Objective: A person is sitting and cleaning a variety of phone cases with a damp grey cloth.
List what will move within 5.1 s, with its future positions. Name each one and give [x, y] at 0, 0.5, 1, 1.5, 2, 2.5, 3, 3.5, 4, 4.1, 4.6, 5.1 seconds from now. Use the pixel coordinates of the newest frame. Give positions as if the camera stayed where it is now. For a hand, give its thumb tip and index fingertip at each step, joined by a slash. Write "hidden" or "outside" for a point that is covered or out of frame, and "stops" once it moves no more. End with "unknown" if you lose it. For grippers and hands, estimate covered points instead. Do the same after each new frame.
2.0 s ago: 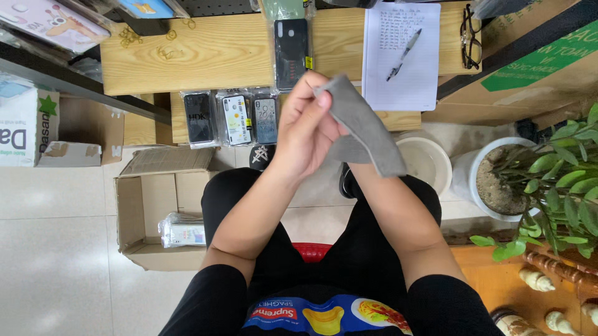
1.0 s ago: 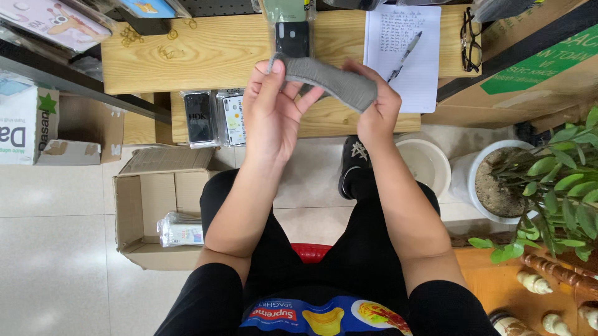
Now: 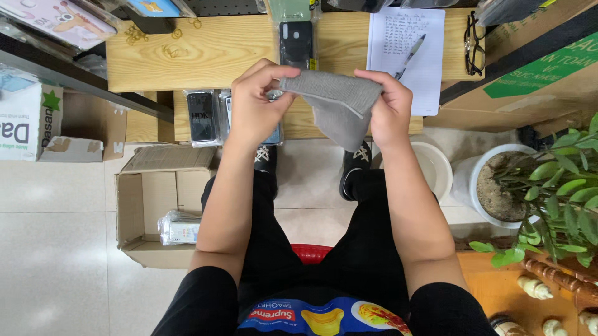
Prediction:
grey cloth: [338, 105] [318, 96] [324, 125] [355, 92] [320, 87] [323, 89] [320, 101] [324, 89] [325, 97] [315, 98] [291, 96] [295, 98]
left hand: [297, 95]/[299, 77] [304, 86]/[296, 84] [325, 128]/[325, 104] [303, 109]/[295, 113] [268, 79]/[258, 80] [269, 71]/[265, 72] [314, 94]/[308, 84] [321, 98]/[317, 89] [323, 108]/[320, 87] [310, 101]/[311, 86] [279, 83]/[280, 74] [285, 88]/[285, 78]
right hand: [367, 91]/[359, 77] [351, 102]/[344, 81] [346, 115]/[336, 107] [407, 77]/[407, 68] [388, 78]/[391, 76] [382, 76]/[387, 82] [327, 103]/[331, 95] [324, 105]/[325, 98] [322, 114]/[322, 99] [322, 113]/[318, 99] [323, 112]/[324, 102] [322, 121]/[327, 114]

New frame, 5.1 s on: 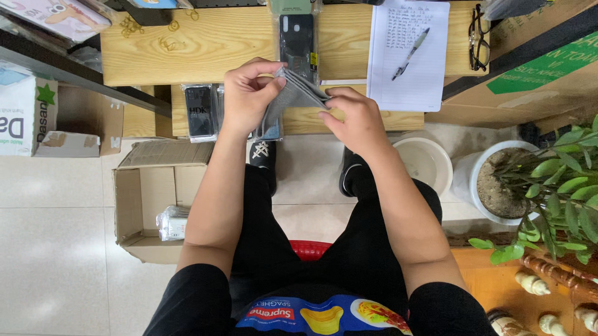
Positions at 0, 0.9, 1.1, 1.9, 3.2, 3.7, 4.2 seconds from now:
grey cloth: [294, 93] [326, 135] [319, 108] [326, 101] [361, 80] [364, 73] [370, 66]
blue phone case in clear bag: [263, 115] [263, 115] [263, 115] [263, 115] [263, 115] [263, 111] [304, 120]
left hand: [284, 83]/[284, 72] [333, 124]/[324, 125] [319, 97]/[311, 101] [285, 72]/[279, 94] [313, 121]/[308, 138] [261, 130]/[267, 148] [309, 139]/[304, 138]
right hand: [322, 117]/[326, 110] [333, 107]/[340, 93] [352, 84]/[355, 81] [359, 94]/[339, 83] [390, 68]/[376, 56] [387, 64]/[385, 56] [387, 55]/[390, 58]

